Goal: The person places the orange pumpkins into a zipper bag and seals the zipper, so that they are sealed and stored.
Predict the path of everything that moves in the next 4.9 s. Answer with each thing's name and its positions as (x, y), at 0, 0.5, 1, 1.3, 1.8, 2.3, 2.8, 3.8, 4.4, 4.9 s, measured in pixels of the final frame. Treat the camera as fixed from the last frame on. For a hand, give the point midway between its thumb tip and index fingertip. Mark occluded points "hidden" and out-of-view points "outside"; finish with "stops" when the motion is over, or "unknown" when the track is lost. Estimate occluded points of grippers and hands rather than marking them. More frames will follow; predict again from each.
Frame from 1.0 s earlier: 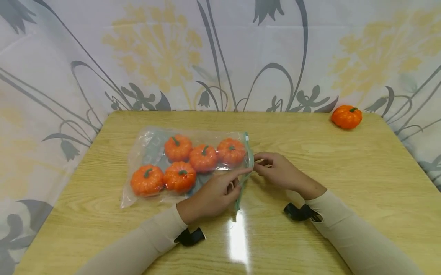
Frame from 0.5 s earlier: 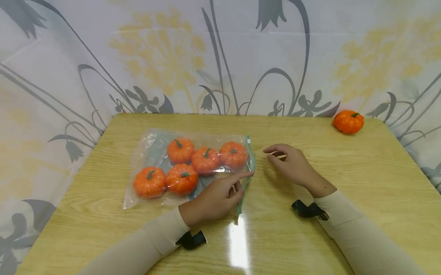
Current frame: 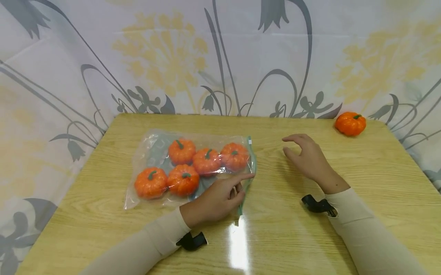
small orange pumpkin: (351, 125) (351, 125) (351, 125) (351, 125) (351, 125) (351, 125) (351, 123) (344, 125) (341, 130) (336, 133)
right hand: (284, 145) (302, 134) (329, 120) (346, 115) (363, 116) (363, 123) (359, 124) (349, 122) (347, 127) (340, 128)

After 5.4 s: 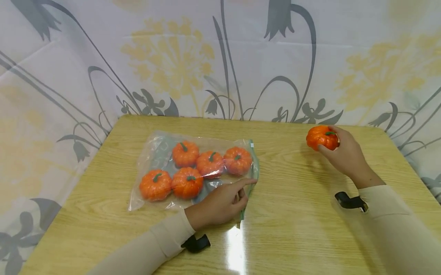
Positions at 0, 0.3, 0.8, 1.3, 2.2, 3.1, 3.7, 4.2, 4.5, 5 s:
small orange pumpkin: (322, 139) (315, 141) (298, 145) (280, 153) (274, 163) (270, 167) (266, 172) (261, 178) (258, 179) (255, 180)
right hand: (323, 135) (316, 137) (298, 142) (282, 151) (275, 160) (271, 164) (266, 169) (261, 175) (260, 176) (259, 179)

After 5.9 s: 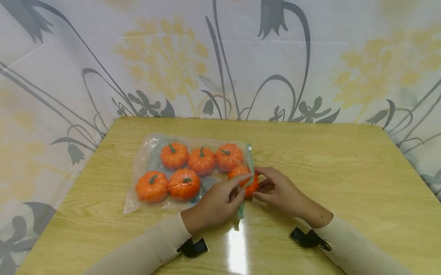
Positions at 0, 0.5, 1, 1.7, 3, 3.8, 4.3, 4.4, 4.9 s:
small orange pumpkin: (243, 181) (238, 179) (238, 177) (237, 189) stops
left hand: (251, 182) (252, 183) (252, 184) (253, 185) (248, 157) (248, 136) (247, 145) stops
right hand: (253, 181) (254, 180) (253, 180) (259, 157) (251, 148) (251, 148) (249, 148) stops

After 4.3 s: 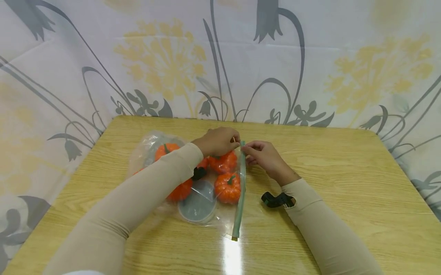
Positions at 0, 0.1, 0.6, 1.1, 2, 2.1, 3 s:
clear plastic zipper bag: (188, 183) (188, 183) (187, 183) (187, 180) (186, 176) (186, 176) (185, 170)
left hand: (242, 146) (241, 146) (240, 144) (237, 141) (236, 134) (236, 133) (232, 125)
right hand: (244, 149) (243, 149) (242, 150) (239, 156) (239, 174) (239, 176) (240, 199)

